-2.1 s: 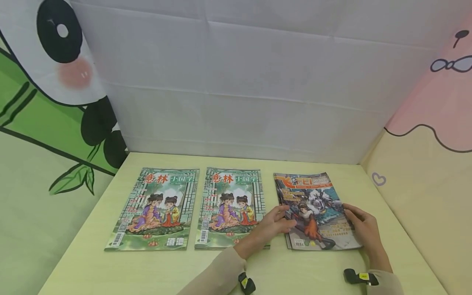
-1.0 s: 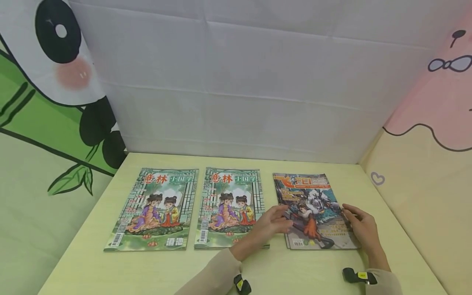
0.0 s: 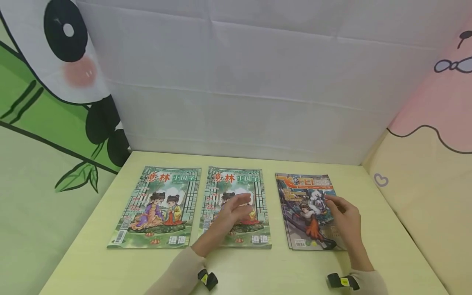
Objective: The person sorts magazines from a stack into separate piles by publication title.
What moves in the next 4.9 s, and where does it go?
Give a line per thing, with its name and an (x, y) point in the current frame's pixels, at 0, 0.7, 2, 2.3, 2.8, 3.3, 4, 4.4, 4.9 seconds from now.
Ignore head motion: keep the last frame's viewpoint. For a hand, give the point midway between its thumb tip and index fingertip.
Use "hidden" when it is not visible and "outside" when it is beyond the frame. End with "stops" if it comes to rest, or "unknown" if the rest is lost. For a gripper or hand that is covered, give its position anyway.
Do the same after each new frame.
left hand: (244, 200) (212, 192) (197, 198) (198, 200) (199, 201) (200, 200) (205, 202) stops
right hand: (318, 197) (289, 197) (261, 202) (260, 204) (258, 208) (258, 208) (260, 206) (263, 205) (264, 206)

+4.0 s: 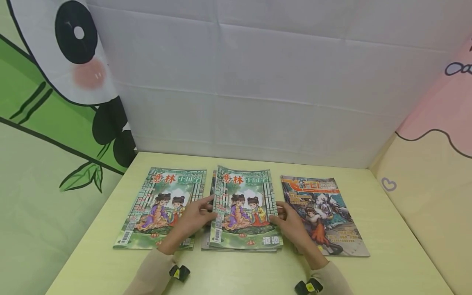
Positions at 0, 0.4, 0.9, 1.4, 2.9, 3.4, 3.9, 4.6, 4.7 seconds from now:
green illustrated magazine: (245, 208) (246, 208) (246, 209) (238, 207) (175, 204) (166, 207) stops
left hand: (210, 204) (211, 206) (210, 206) (203, 204) (139, 198) (131, 203) (133, 199) stops
right hand: (265, 209) (269, 208) (269, 209) (262, 206) (201, 201) (191, 205) (192, 209) (192, 218) (191, 218)

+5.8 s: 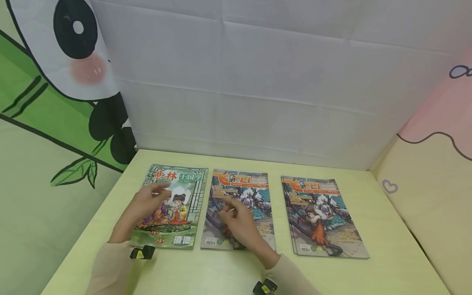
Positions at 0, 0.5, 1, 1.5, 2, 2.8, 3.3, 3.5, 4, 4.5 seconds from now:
orange-titled fantasy magazine: (239, 208) (239, 208) (239, 208) (239, 208) (239, 209) (240, 208) (243, 209) (244, 210) (244, 211) (250, 209)
left hand: (163, 188) (185, 193) (201, 195) (203, 201) (203, 208) (204, 206) (207, 207) (208, 207) (209, 208) (214, 206)
right hand: (214, 204) (249, 205) (261, 202) (265, 205) (263, 210) (262, 212) (266, 209) (266, 210) (268, 207) (273, 204)

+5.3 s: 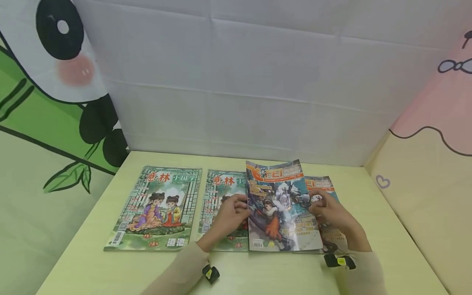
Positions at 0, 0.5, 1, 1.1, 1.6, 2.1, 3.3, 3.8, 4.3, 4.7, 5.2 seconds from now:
orange-titled fantasy magazine: (280, 206) (303, 211) (316, 212) stops
left hand: (243, 205) (265, 209) (281, 213) (282, 212) (284, 212) (286, 217) (262, 210) (223, 195) (203, 188) (202, 191) (202, 193)
right hand: (301, 201) (320, 206) (334, 208) (336, 207) (340, 205) (340, 203) (330, 190) (311, 186) (290, 188) (272, 195) (264, 200)

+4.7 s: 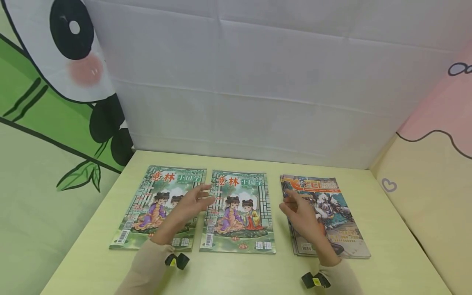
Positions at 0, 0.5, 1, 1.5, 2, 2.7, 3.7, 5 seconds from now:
green illustrated magazine: (238, 210) (238, 210) (238, 210) (240, 212) (241, 213) (243, 213) (236, 208) (187, 203)
left hand: (207, 191) (206, 193) (210, 196) (211, 197) (210, 197) (207, 201) (200, 198) (153, 186)
right hand: (276, 197) (268, 201) (269, 203) (265, 206) (265, 207) (266, 207) (261, 204) (212, 197)

